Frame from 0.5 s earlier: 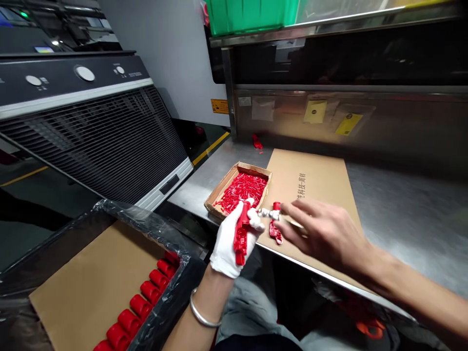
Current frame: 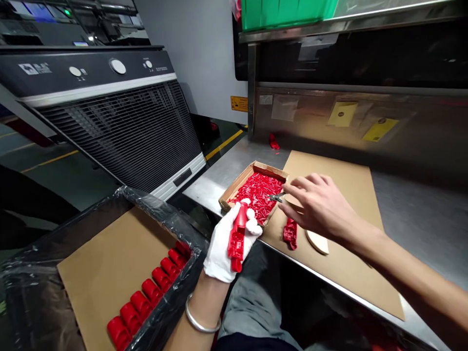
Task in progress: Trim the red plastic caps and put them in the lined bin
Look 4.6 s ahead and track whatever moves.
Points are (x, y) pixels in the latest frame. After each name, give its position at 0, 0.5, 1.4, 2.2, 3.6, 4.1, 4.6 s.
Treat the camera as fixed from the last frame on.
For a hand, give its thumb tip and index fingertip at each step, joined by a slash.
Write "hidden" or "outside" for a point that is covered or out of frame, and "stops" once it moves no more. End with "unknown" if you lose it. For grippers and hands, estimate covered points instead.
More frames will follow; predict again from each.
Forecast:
red plastic cap: (238, 237) (269, 256) (282, 264) (284, 260) (279, 254) (290, 266) (302, 265)
cutting pliers with cream handles: (282, 200) (308, 273) (322, 279) (329, 280) (408, 249) (433, 256) (433, 256)
slim trimming knife: (351, 237) (351, 237) (351, 237) (351, 237) (351, 237) (351, 234) (376, 248)
left hand: (240, 206)/(249, 202) (272, 218)/(281, 209) (292, 226)/(298, 227) (293, 223)/(301, 225) (284, 217)/(297, 221) (302, 232)/(312, 247) (316, 275)/(308, 257)
right hand: (284, 205)/(286, 196) (306, 278)/(299, 253) (304, 278)/(305, 261) (309, 277)/(310, 258) (396, 250)/(397, 249) (359, 238)/(363, 230) (373, 255)/(365, 253)

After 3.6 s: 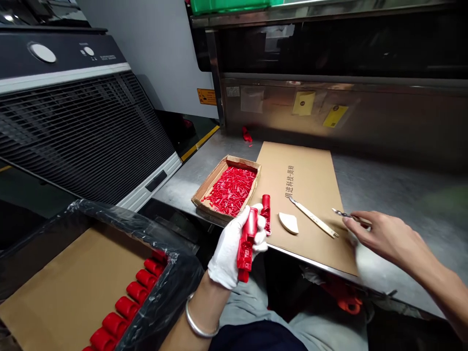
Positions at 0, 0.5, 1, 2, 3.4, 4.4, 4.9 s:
red plastic cap: (247, 245) (259, 254) (270, 250) (272, 250) (284, 258) (276, 253) (275, 252)
cutting pliers with cream handles: (352, 218) (369, 222) stops
slim trimming knife: (314, 218) (313, 213) (330, 222) (326, 251) (317, 246) (327, 259) (322, 257)
left hand: (251, 208)/(262, 210) (268, 219)/(278, 232) (281, 257)/(275, 241) (278, 255)/(277, 242) (295, 262)/(285, 247) (283, 260)/(283, 249) (279, 258)/(284, 239)
right hand: (347, 220)/(349, 220) (322, 215)/(324, 208) (330, 228)/(324, 228) (327, 263)/(317, 251) (303, 254)/(304, 266) (321, 268)/(312, 254) (317, 267)/(311, 254)

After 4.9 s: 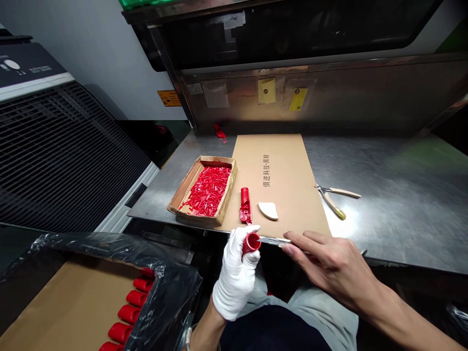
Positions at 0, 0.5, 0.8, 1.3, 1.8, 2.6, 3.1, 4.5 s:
red plastic cap: (251, 244) (248, 240) (246, 237) (264, 248) (265, 250) (253, 240) (253, 239) (246, 208)
red plastic cap: (245, 206) (245, 206) (245, 206) (245, 206) (245, 206) (245, 206) (245, 206) (263, 240)
slim trimming knife: (280, 242) (278, 242) (275, 253) (285, 234) (287, 234) (286, 241) (291, 239) (300, 222)
left hand: (255, 249)/(257, 229) (255, 243)/(250, 224) (254, 240)/(246, 222) (275, 253)/(266, 238) (271, 258)/(269, 241) (262, 243)/(256, 233) (263, 243)/(255, 233) (274, 245)/(266, 232)
right hand: (289, 249)/(285, 238) (286, 251)/(280, 245) (285, 258)/(279, 258) (273, 241)/(275, 255) (286, 244)/(290, 250) (292, 247)/(291, 237) (274, 249)/(295, 263) (302, 236)/(289, 225)

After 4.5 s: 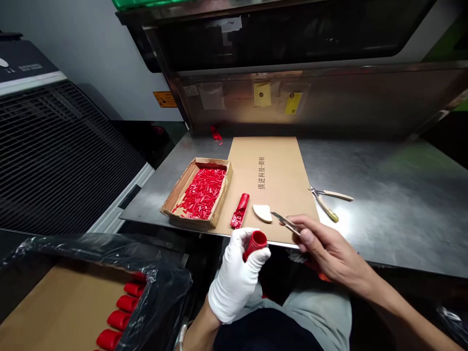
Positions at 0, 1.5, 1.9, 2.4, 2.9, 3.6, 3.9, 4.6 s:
red plastic cap: (255, 244) (245, 242) (257, 248) (250, 244) (247, 245) (244, 245) (242, 242) (258, 248)
slim trimming knife: (292, 226) (276, 245) (274, 236) (280, 238) (274, 241) (275, 241) (273, 243) (270, 236)
left hand: (266, 249)/(259, 236) (256, 245)/(246, 234) (269, 253)/(261, 237) (253, 251)/(255, 237) (252, 247)/(251, 236) (252, 246)/(247, 235) (251, 242)/(243, 233) (262, 251)/(261, 238)
right hand: (293, 239)/(281, 228) (289, 249)/(282, 246) (265, 244)/(269, 259) (289, 241)/(282, 233) (282, 247)/(277, 238) (281, 247)/(279, 238) (279, 249)/(276, 243) (262, 244)/(271, 258)

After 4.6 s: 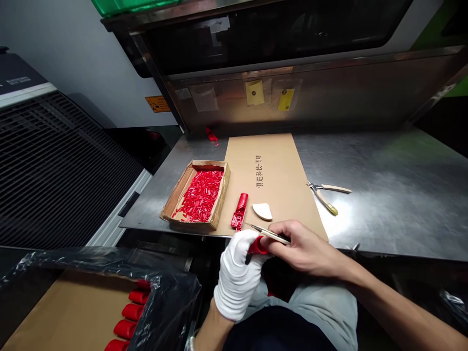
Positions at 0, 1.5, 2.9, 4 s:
red plastic cap: (258, 247) (243, 242) (246, 245) (240, 242)
slim trimming knife: (269, 234) (282, 236) (273, 230) (269, 242)
left hand: (262, 249)/(260, 237) (253, 241)/(243, 234) (254, 246)/(246, 236) (249, 241)/(241, 235)
right hand: (262, 243)/(272, 255) (267, 245)/(292, 258) (267, 237)/(270, 244) (276, 249)/(275, 244)

